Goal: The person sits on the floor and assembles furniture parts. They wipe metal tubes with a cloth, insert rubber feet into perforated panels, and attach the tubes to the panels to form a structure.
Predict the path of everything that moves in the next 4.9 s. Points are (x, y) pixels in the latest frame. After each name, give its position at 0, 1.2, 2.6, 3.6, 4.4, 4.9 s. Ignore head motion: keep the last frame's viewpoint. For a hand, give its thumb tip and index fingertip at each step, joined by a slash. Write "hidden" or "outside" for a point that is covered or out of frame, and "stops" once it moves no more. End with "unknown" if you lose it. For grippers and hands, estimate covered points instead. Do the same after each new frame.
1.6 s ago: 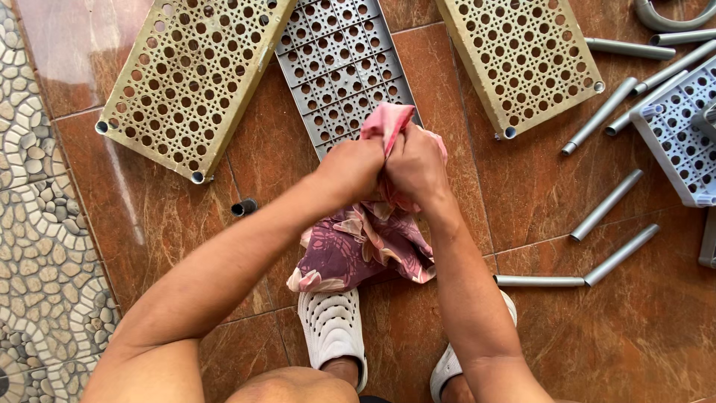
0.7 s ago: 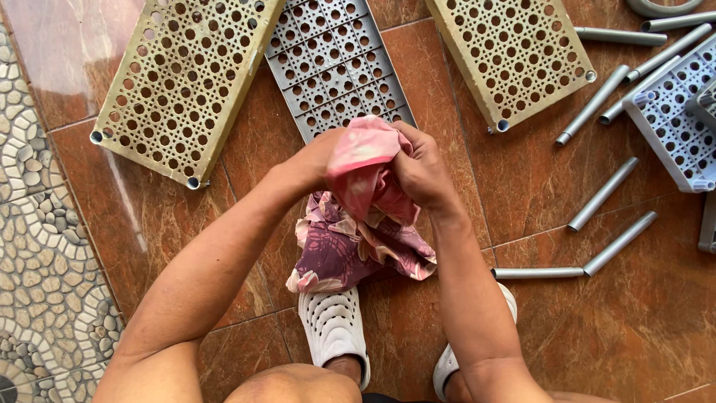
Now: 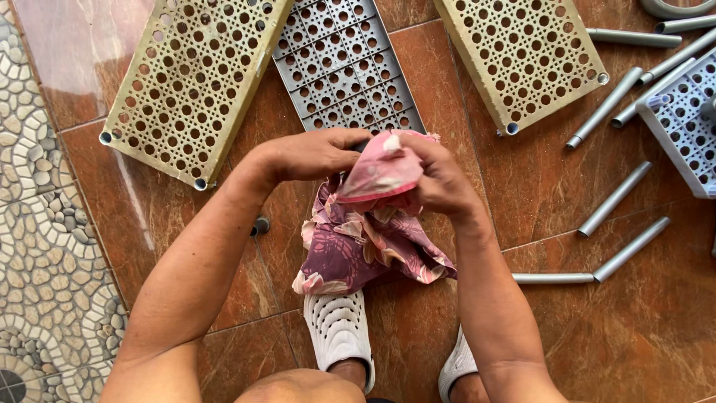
pink floral cloth: (371, 218) (370, 224) (355, 226) (516, 211) (511, 205) (500, 199)
black rubber foot: (358, 147) (349, 167) (337, 129) (286, 151) (275, 168) (275, 168)
rubber foot wrapped in brown tape: hidden hidden hidden (362, 167) (376, 171) (439, 211)
left hand: (371, 158)/(385, 157) (342, 198)/(341, 201) (327, 95)/(353, 123) (283, 166)/(275, 165) (368, 174)/(371, 163) (429, 230)/(442, 216)
right hand: (389, 175)/(382, 158) (358, 188)/(349, 178) (347, 168)/(342, 158) (525, 194)/(511, 198) (516, 155)/(498, 162) (435, 146)/(438, 166)

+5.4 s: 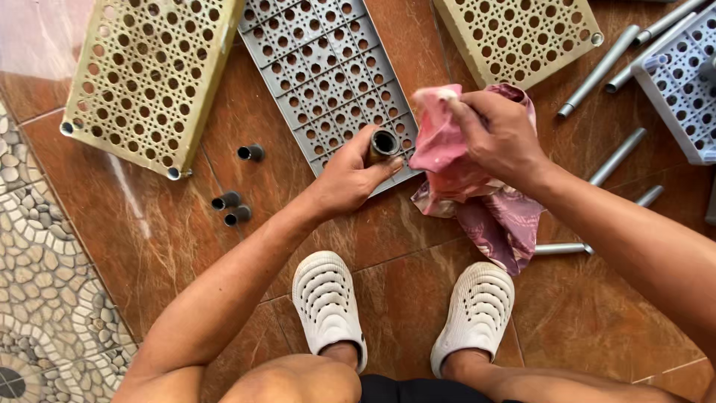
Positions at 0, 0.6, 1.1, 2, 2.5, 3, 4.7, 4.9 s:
pink floral cloth: (479, 179) (471, 189) (478, 194) (477, 177) (509, 149) (509, 149) hidden (700, 212)
rubber foot wrapped in brown tape: (383, 146) (352, 117) (374, 127) (334, 98) (396, 129) (407, 171) (412, 104) (407, 99)
left hand: (402, 164)/(395, 153) (343, 89)/(370, 112) (363, 113)/(366, 123) (314, 87)/(325, 108) (380, 119)/(396, 133) (400, 142)/(409, 177) (418, 107)/(413, 103) (415, 96)/(411, 98)
right hand: (444, 111)/(445, 117) (428, 134)/(427, 117) (386, 153)/(383, 136) (464, 134)/(460, 124) (408, 129)/(400, 138) (421, 179)/(422, 160) unknown

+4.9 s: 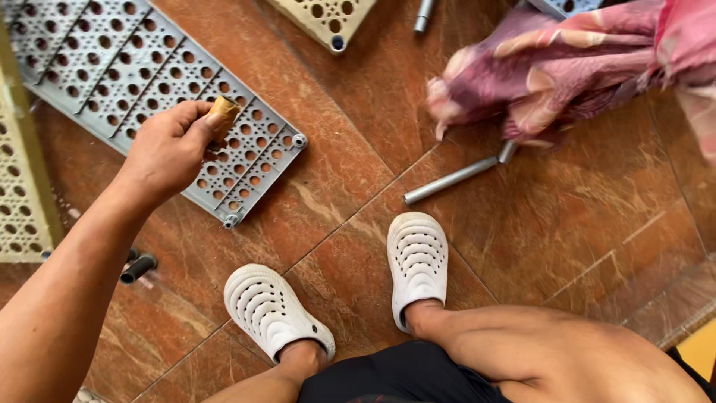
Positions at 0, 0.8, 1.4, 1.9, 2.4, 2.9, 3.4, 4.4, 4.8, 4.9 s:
pink floral cloth: (582, 73) (360, 186) stops
rubber foot wrapped in brown tape: (220, 118) (266, 158) (104, 138) (271, 120) (306, 143) (266, 137) outside (57, 146) (49, 146) (47, 146)
beige perforated panel: (20, 179) (20, 179) (20, 179) (20, 179) outside outside outside outside outside outside
left hand: (216, 116)/(223, 115) (252, 158)/(275, 158) (51, 137)/(108, 131) (8, 234)/outside (57, 285)/(6, 249) outside outside (36, 206)/(9, 185) stops
right hand: (534, 19)/outside (308, 185)/(280, 124) (107, 126)/(126, 120) (252, 116)/(261, 112) (289, 138)/(304, 150) (253, 139)/(260, 133) outside (51, 145)/(19, 108) (37, 138)/(22, 118) (34, 138)/(19, 116)

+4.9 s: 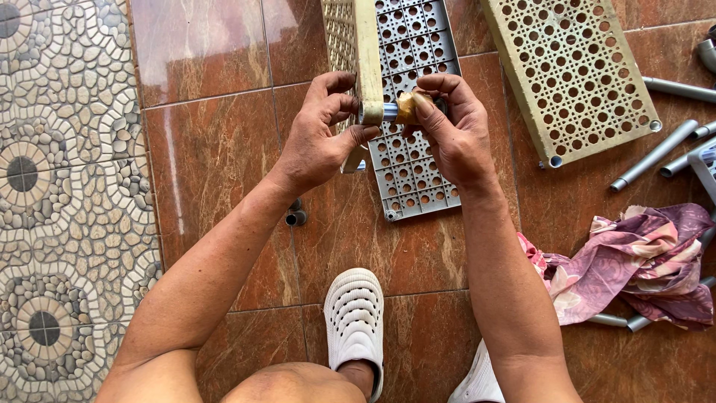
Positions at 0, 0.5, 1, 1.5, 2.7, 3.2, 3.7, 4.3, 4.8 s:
rubber foot wrapped in brown tape: (416, 107) (415, 108) (432, 150) (425, 153) (412, 145) (416, 142) (403, 162) (398, 168) (400, 172)
beige perforated panel: (354, 50) (355, 48) (313, 55) (317, 66) stops
left hand: (376, 130)/(372, 112) (375, 131)/(367, 112) (301, 131)/(300, 122) (348, 165)/(342, 129) (410, 169)/(423, 132) (404, 144)/(424, 139) (410, 176)/(411, 152) (408, 177)/(408, 156) (405, 182)/(412, 169)
right hand: (423, 101)/(419, 85) (424, 102)/(420, 83) (446, 158)/(450, 125) (445, 166)/(446, 127) (422, 160)/(426, 151) (428, 152)/(431, 151) (413, 181)/(419, 165) (404, 186)/(410, 175) (405, 187)/(411, 177)

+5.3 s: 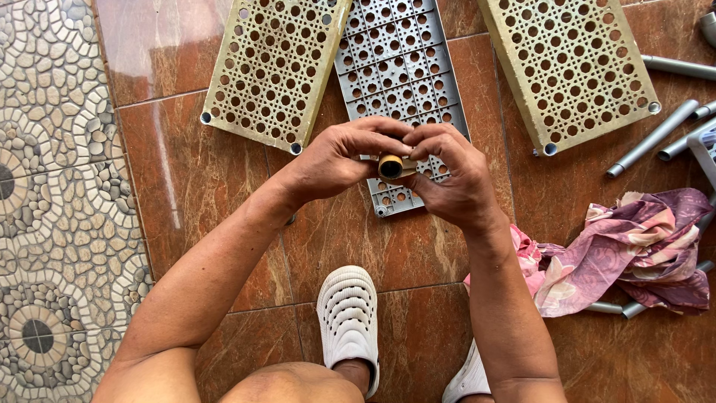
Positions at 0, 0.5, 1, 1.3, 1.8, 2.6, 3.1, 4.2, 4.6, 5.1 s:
rubber foot wrapped in brown tape: (390, 165) (390, 154) (390, 157) (384, 149) (379, 151) (389, 150) (398, 141) (400, 143) (403, 144) (391, 136)
left hand: (393, 170)/(410, 155) (389, 167)/(398, 141) (389, 172)/(395, 146) (385, 157)/(392, 138) (389, 151)/(382, 131) (391, 158)/(379, 131) (391, 161)/(387, 134) (393, 158)/(391, 130) (395, 156)/(394, 129) (387, 152)/(380, 129)
right hand: (393, 173)/(412, 155) (379, 173)/(391, 135) (378, 172)/(391, 143) (373, 173)/(401, 143) (370, 179)/(399, 143) (379, 163)/(401, 143) (392, 157)/(410, 128) (394, 155)/(405, 139) (397, 154)/(404, 135) (390, 161)/(416, 125)

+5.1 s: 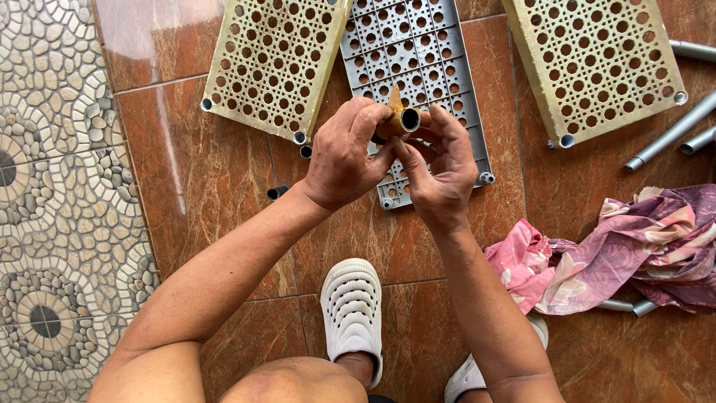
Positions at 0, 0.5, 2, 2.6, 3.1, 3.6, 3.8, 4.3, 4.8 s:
pink floral cloth: (615, 251) (615, 251) (615, 251) (570, 252) (585, 242) (603, 229) (611, 223) (625, 245) (625, 245)
rubber foot wrapped in brown tape: (399, 120) (407, 127) (404, 105) (434, 142) (419, 113) (418, 119) (445, 134) (496, 258) (453, 227)
left hand: (395, 137)/(388, 113) (401, 146)/(408, 115) (400, 119)/(407, 99) (428, 156)/(435, 141) (418, 118)/(421, 115) (416, 119)/(420, 118) (442, 138)/(446, 137) (491, 246)/(489, 258) (452, 232)/(450, 227)
right hand: (398, 147)/(427, 108) (416, 141)/(416, 107) (407, 145)/(418, 110) (602, 260)/(593, 235) unknown

